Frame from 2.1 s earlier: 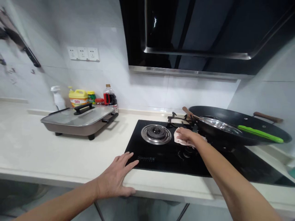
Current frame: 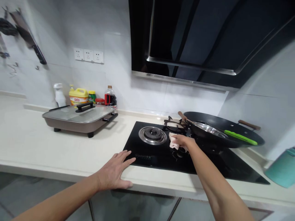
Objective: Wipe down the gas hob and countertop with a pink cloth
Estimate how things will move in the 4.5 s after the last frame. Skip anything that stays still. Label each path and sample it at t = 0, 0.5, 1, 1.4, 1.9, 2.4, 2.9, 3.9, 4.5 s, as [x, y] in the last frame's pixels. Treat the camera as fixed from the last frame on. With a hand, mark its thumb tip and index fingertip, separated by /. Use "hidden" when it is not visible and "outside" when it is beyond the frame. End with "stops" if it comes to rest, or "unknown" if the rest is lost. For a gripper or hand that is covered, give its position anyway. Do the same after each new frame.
pink cloth: [180, 147] [185, 147] [184, 147] [171, 143] [160, 158] [190, 171] [217, 174] [215, 173] hidden

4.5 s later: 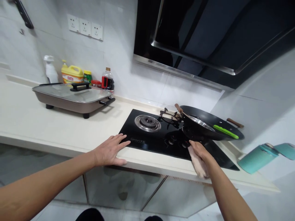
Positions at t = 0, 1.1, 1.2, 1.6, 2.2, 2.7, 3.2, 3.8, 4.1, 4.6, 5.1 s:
pink cloth: hidden [180, 165] [180, 164] [201, 163] [190, 146] [176, 135] [156, 133] [150, 143] [168, 151] [205, 162] [169, 152]
left hand: [125, 162]/[129, 142] [125, 161]/[128, 142] [125, 161]/[129, 142] [125, 161]/[129, 142] [124, 162]/[129, 142] [123, 163]/[129, 142] [123, 164]/[128, 143] [124, 162]/[127, 142] [124, 161]/[127, 142] [124, 162]/[128, 142] [125, 156]/[130, 136]

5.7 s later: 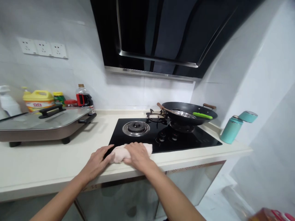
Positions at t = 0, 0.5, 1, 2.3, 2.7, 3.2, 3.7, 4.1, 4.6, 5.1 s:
pink cloth: [127, 153] [189, 144] hidden [138, 145] [147, 149] [139, 149] [107, 161] [149, 162] [169, 162] [105, 174]
left hand: [113, 153]/[114, 147] [117, 160]/[116, 151] [118, 158]/[117, 151] [102, 148]/[109, 147] [104, 149]/[111, 150] [106, 151]/[109, 145] [100, 148]/[103, 145] [101, 148]/[106, 149] [103, 149]/[109, 149] [98, 147]/[105, 147]
right hand: [124, 160]/[126, 151] [191, 146]/[191, 142] unknown

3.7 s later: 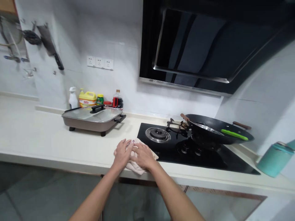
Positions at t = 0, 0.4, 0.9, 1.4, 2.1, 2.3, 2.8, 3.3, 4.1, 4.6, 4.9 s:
pink cloth: [135, 157] [173, 168] [193, 174] [135, 167] [180, 173] [180, 175] [172, 173] [129, 172] [237, 181] [204, 177] [165, 172]
left hand: [132, 143]/[132, 141] [133, 143]/[135, 146] [135, 144]/[138, 146] [131, 142]/[134, 144] [135, 143]/[137, 147] [135, 144]/[137, 149] [136, 145]/[139, 150] [133, 143]/[135, 145] stops
right hand: [129, 158]/[129, 148] [174, 167]/[171, 161] [192, 170]/[191, 168] [125, 178]/[131, 162] [190, 181]/[181, 169] [190, 182]/[183, 174] [180, 181]/[171, 167] [128, 179]/[130, 164] [235, 174]/[234, 171] [204, 184]/[204, 170] [168, 184]/[169, 167]

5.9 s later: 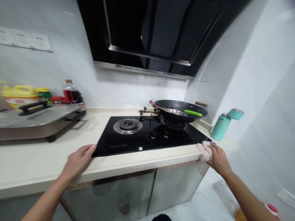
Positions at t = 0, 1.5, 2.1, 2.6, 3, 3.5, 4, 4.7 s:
pink cloth: [206, 152] [122, 178] [117, 175] [22, 198] outside [102, 180] [121, 175] outside
left hand: [95, 147]/[95, 148] [133, 186]/[133, 161] [123, 187]/[126, 166] [26, 210]/[29, 181] [1, 215]/[5, 185] [115, 187]/[111, 167] [129, 179]/[130, 167] outside/[3, 181]
right hand: [208, 157]/[208, 146] [147, 151]/[145, 146] [144, 157]/[143, 149] stops

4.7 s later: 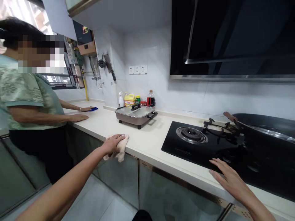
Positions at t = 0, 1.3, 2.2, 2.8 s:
pink cloth: [119, 148] [142, 145] [148, 147] [161, 132]
left hand: [118, 149]/[126, 138] [156, 136]/[156, 135] [157, 144]/[156, 137] [167, 129]/[164, 126]

